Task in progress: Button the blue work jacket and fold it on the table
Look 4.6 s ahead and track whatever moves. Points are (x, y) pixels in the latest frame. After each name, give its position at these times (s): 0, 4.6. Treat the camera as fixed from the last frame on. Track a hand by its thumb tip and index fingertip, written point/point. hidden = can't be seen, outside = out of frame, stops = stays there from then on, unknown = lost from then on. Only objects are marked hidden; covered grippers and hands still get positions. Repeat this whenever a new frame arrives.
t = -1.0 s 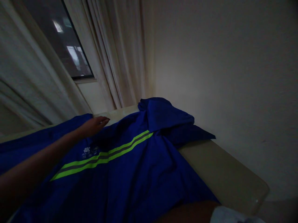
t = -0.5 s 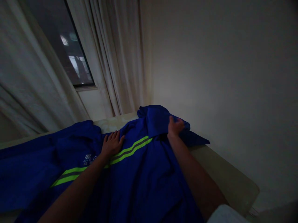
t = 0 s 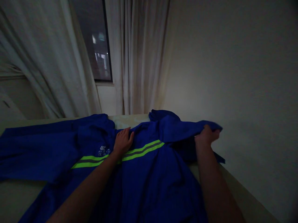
blue work jacket with reflective stripes: (125, 173) (111, 189)
left hand: (135, 133)/(133, 128) (79, 118)/(63, 110)
right hand: (203, 121)/(204, 116) (153, 128)/(155, 122)

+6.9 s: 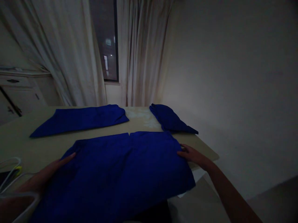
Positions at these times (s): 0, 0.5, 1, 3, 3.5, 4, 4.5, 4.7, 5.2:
blue work jacket with reflective stripes: (123, 173) (173, 160) hidden (172, 115) stops
blue work jacket with striped pockets: (84, 119) (84, 119) (84, 119) (84, 119) (136, 139) (133, 138) (125, 145) (124, 143) (129, 134)
right hand: (178, 152)/(177, 144) (196, 124)/(194, 111) unknown

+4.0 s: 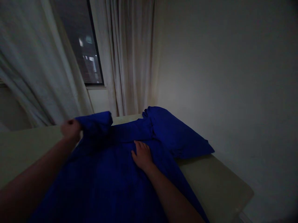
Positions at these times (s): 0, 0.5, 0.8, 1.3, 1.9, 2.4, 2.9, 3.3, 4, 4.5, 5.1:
blue work jacket with striped pockets: (119, 173) (112, 179) (113, 175) (119, 176) (118, 172) (122, 171) (121, 182) (123, 179) (119, 184) (128, 176) (131, 180)
right hand: (132, 150)/(134, 141) (120, 149)/(120, 144) (107, 147)/(109, 141) (191, 116)/(194, 110) (125, 122)/(125, 120) (127, 135)/(121, 129) (120, 151)/(123, 152) (127, 158)/(127, 152) outside (110, 152)/(110, 149) (119, 133)/(120, 133)

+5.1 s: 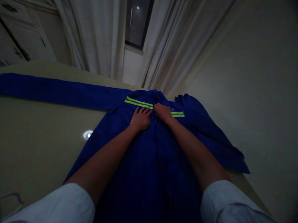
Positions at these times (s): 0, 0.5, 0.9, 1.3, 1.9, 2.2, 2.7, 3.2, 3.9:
blue work jacket with striped pockets: (151, 152) (152, 157) (154, 155) (155, 161) (156, 166) (151, 166) (148, 166) (148, 168) (147, 169)
left hand: (150, 117)/(152, 110) (155, 119)/(153, 113) (153, 119)/(152, 113) (152, 131)/(153, 127) (104, 198)/(111, 170) outside outside outside outside
right hand: (155, 109)/(155, 109) (155, 139)/(156, 139) outside outside outside outside outside/(162, 219) outside/(161, 222) outside

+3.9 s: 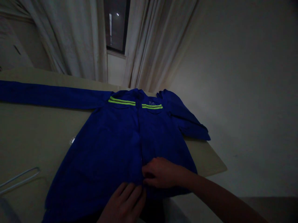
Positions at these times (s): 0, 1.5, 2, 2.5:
blue work jacket with striped pockets: (131, 141) (134, 134) (135, 130) (134, 130)
right hand: (146, 183)/(149, 180) (140, 106)/(140, 104) (136, 110)/(136, 110) (136, 110)/(136, 111)

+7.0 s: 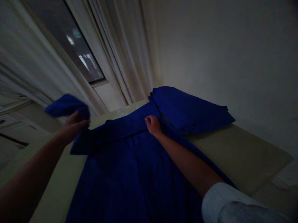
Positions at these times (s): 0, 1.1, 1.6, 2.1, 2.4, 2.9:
blue work jacket with striped pockets: (137, 164) (130, 160) (129, 170) outside (109, 157) (124, 155)
left hand: (96, 126)/(85, 129) (90, 126)/(79, 123) unknown
right hand: (146, 118)/(146, 118) (150, 113)/(151, 105) (197, 172)/(197, 155) (289, 201)/(255, 140) (164, 95)/(168, 89) (159, 134)/(166, 123)

